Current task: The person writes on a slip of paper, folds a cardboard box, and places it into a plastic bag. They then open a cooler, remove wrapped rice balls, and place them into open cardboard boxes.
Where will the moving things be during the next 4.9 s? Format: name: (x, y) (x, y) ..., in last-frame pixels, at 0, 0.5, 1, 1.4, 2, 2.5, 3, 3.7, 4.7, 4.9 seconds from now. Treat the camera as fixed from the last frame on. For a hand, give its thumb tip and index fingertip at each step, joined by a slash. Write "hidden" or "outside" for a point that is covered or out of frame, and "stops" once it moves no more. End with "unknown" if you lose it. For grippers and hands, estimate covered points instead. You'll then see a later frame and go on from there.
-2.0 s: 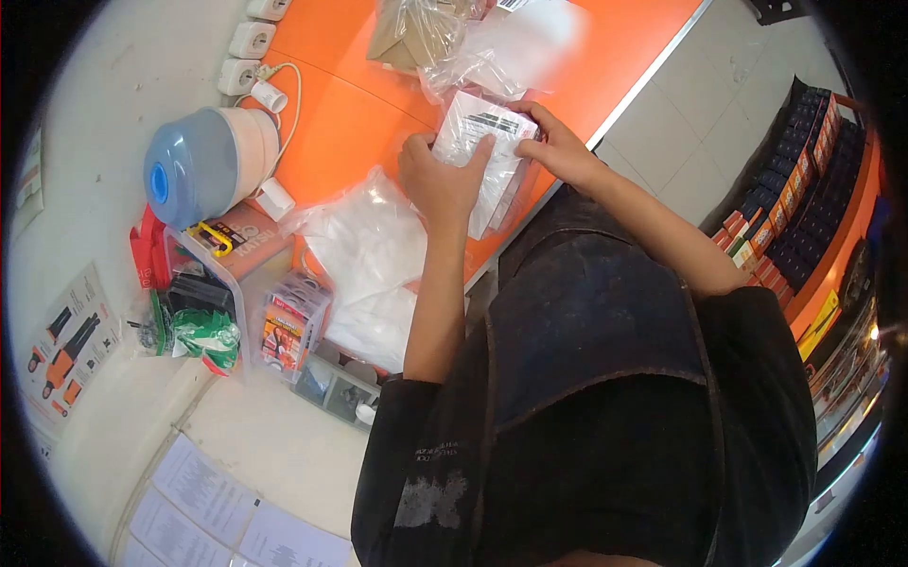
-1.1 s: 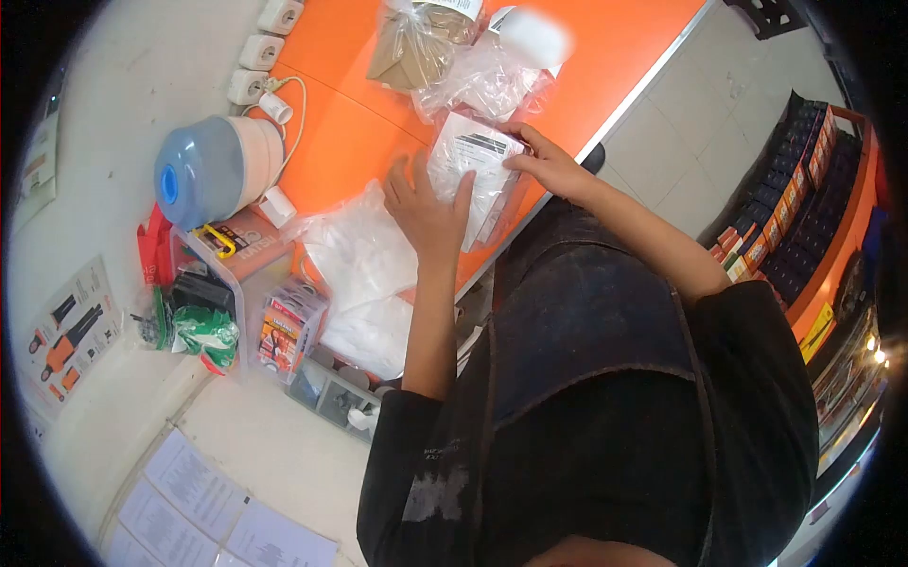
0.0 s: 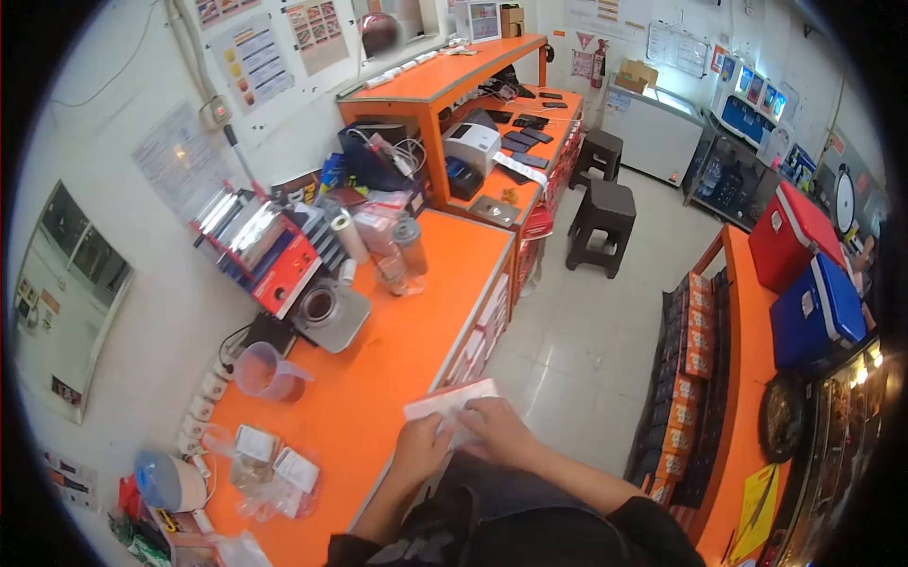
red food box in a plastic bag with receipt: (454, 408) (576, 273) (534, 80) (473, 22) (475, 41) hidden hidden hidden hidden hidden
thin dark pen: hidden hidden hidden hidden hidden hidden (724, 548) (724, 548) outside outside
left hand: (452, 423)/(442, 429) (581, 211)/(580, 208) (463, 79)/(451, 72) (442, 72)/(423, 64) unknown
right hand: (466, 445)/(458, 415) (577, 224)/(573, 209) (551, 60)/(549, 60) (468, 10)/(472, 12) unknown

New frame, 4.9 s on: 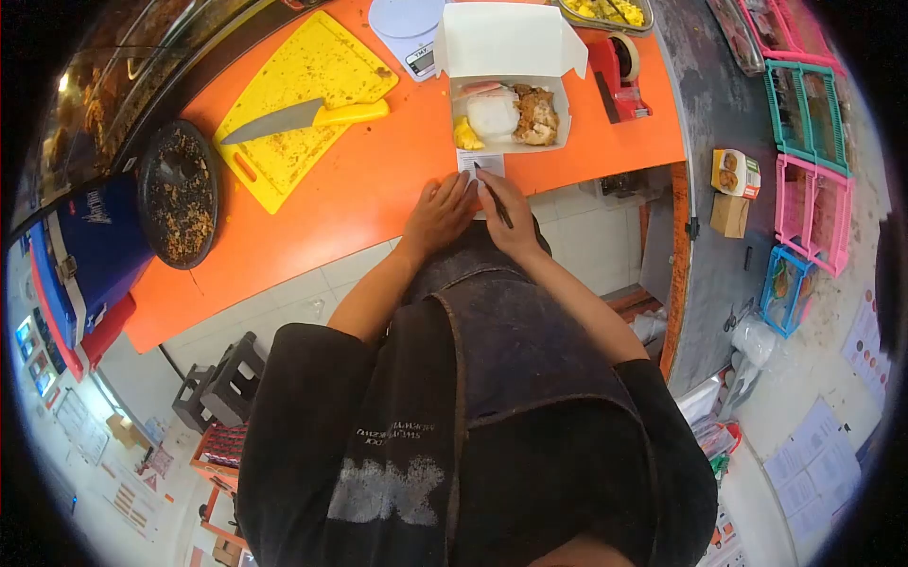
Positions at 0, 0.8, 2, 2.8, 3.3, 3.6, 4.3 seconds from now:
thin dark pen: (494, 196) (487, 199) (482, 204) (467, 151) stops
left hand: (469, 214)/(473, 185) (469, 212)/(470, 187) (468, 213)/(468, 188) (450, 202)/(433, 178) (436, 39)/(442, 46) (471, 97)/(462, 87) (466, 86)/(464, 101)
right hand: (485, 191)/(483, 173) (478, 193)/(482, 173) (475, 199)/(478, 177) (557, 152)/(569, 138) (577, 65)/(575, 43) (586, 116)/(568, 103) (575, 101)/(571, 100)

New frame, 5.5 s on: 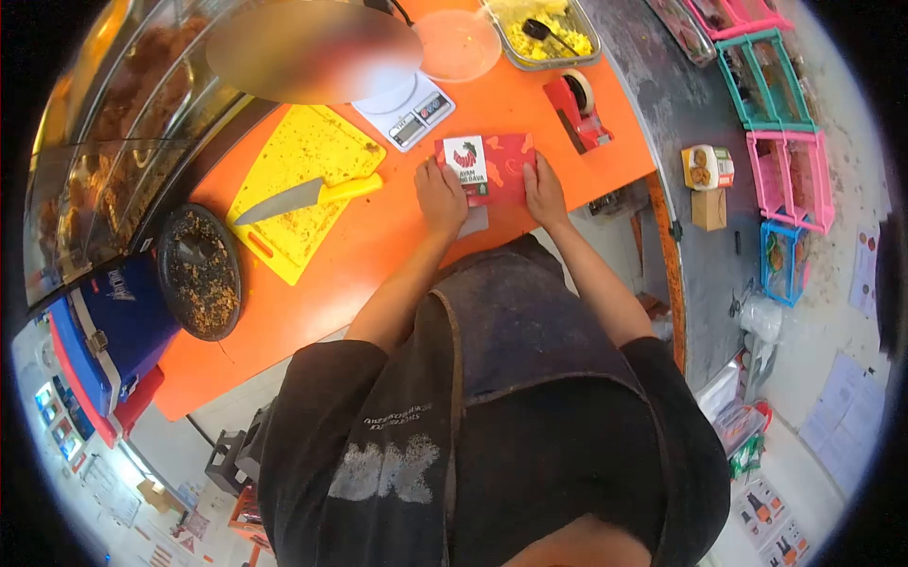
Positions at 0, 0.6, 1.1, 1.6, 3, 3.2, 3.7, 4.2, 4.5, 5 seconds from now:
red cardboard meal box with white inside: (485, 169) (493, 172) (492, 170) (495, 167) (495, 165) (490, 167) (487, 162) (485, 164) (489, 162) (502, 155)
left hand: (448, 168)/(435, 156) (526, 190)/(495, 150) (500, 212)/(469, 157) (505, 204)/(472, 148) (496, 208)/(466, 151) (495, 208)/(466, 151) (485, 200)/(473, 154) (487, 197)/(480, 154) (482, 194)/(484, 161) (593, 159)/(584, 134)
right hand: (523, 168)/(535, 147) (520, 174)/(522, 127) (521, 181)/(502, 144) (542, 177)/(525, 153) (524, 166)/(524, 164) (524, 169)/(532, 144) (516, 194)/(501, 147) (518, 193)/(505, 148) (515, 189)/(503, 147) (604, 129)/(595, 129)

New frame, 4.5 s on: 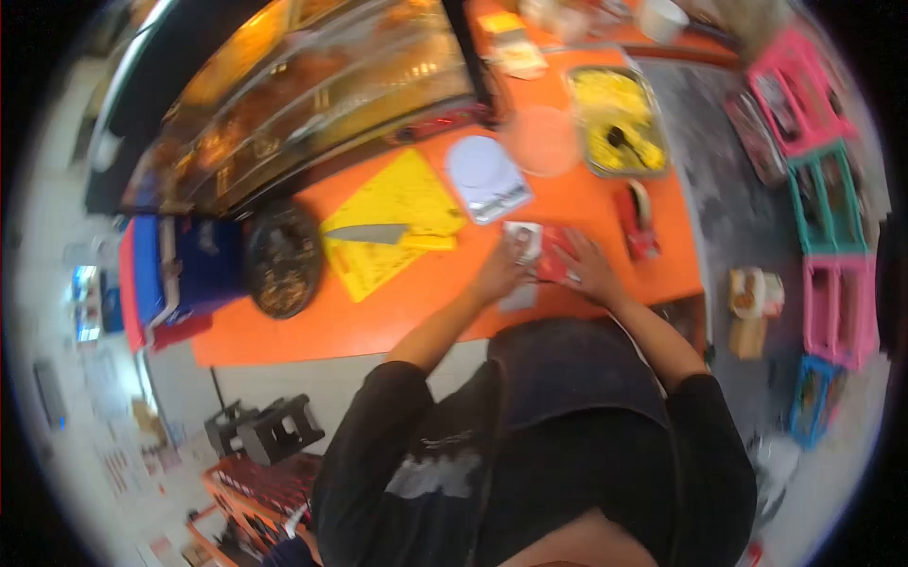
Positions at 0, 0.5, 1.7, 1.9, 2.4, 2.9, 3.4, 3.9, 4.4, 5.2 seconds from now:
red cardboard meal box with white inside: (543, 252) (554, 249) (547, 244) (555, 244) (554, 248) (551, 247) (552, 245) (534, 228) (509, 290) (489, 286)
white paper order slip: (518, 298) (518, 298) (518, 298) (518, 298) (518, 298) (518, 298) (521, 293) (530, 285) (574, 286) (585, 272)
left hand: (532, 279)/(540, 251) (636, 269)/(633, 244) (544, 275)/(548, 237) (544, 273)/(548, 235) (548, 279)/(556, 240) (538, 284)/(551, 238) (542, 272)/(547, 230) (520, 264)/(523, 220) (497, 321)/(501, 277) (584, 265)/(572, 234)
right hand: (559, 281)/(558, 242) (653, 242)/(647, 241) (545, 273)/(540, 281) (541, 272)/(538, 280) (546, 275)/(546, 282) (556, 279)/(563, 278) (535, 302)/(545, 296) (544, 298)/(544, 300) (580, 280)/(583, 268) (597, 280)/(596, 277)

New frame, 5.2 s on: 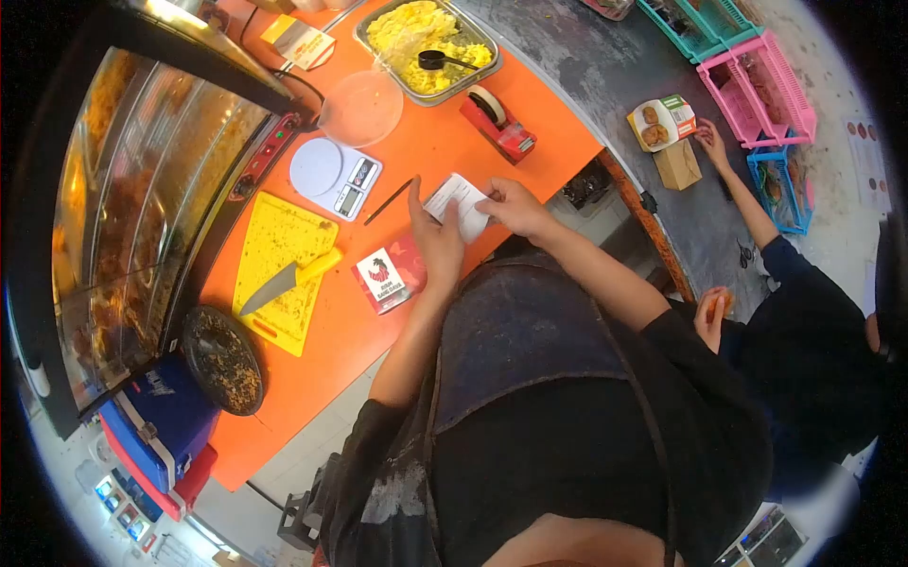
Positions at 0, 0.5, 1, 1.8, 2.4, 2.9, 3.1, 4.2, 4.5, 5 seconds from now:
white paper order slip: (460, 206) (476, 151) (487, 146) (450, 240) (427, 259) (479, 229) (451, 253) (408, 263) (402, 268) (415, 260)
left hand: (452, 200)/(422, 178) (518, 159)/(493, 129) (495, 159)/(490, 149) (457, 246)/(453, 242) (412, 286)/(408, 282) (453, 255)/(453, 249) (425, 270)/(427, 266) (386, 277)/(379, 272) (386, 277)/(376, 272) (349, 282)/(357, 274)
right hand: (477, 204)/(475, 202) (514, 135)/(511, 135) (539, 159)/(534, 163) (455, 207)/(451, 204) (460, 223)/(456, 222) (501, 198)/(497, 195) (478, 223)/(475, 218) (444, 248)/(459, 234) (432, 264)/(437, 247) (425, 262)/(430, 244)

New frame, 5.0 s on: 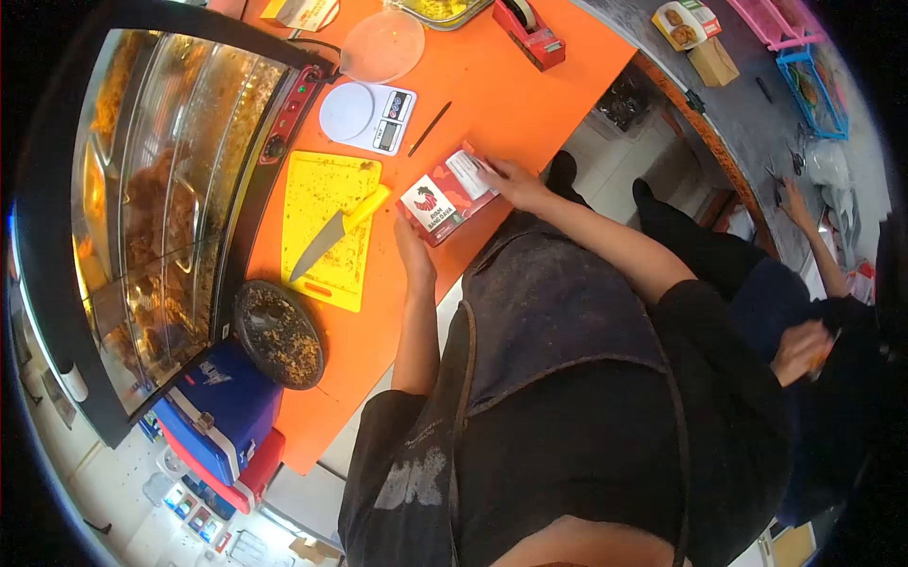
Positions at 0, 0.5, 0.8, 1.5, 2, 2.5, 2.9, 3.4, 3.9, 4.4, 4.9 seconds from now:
red cardboard meal box with white inside: (447, 196) (459, 189) (592, 152) (781, 139) (841, 185) hidden hidden hidden hidden hidden hidden
white paper order slip: (468, 173) (488, 166) (628, 129) (794, 122) (846, 175) hidden hidden hidden hidden hidden hidden
clear plastic bag: hidden (817, 329) (817, 329) (824, 330) (828, 330) (822, 343) (830, 365) (857, 400) (858, 416) (851, 411) (849, 428)
left hand: (400, 210)/(408, 204) (437, 195)/(422, 192) (567, 161)/(542, 148) (767, 143)/(747, 134) (844, 206)/(830, 200) (819, 335)/(820, 328) (805, 337)/(811, 335) (853, 366)/(844, 372) (868, 365)/(862, 358) (849, 350)/(845, 347) (826, 363)/(822, 363)
right hand: (479, 177)/(481, 162) (488, 172)/(486, 148) (633, 131)/(616, 118) (794, 287)/(792, 287) (812, 333)/(809, 332) (805, 343)/(804, 342) (822, 362)/(821, 362) (837, 408)/(838, 408) (831, 416)/(836, 414) (830, 426)/(834, 424) (828, 428)/(831, 426)

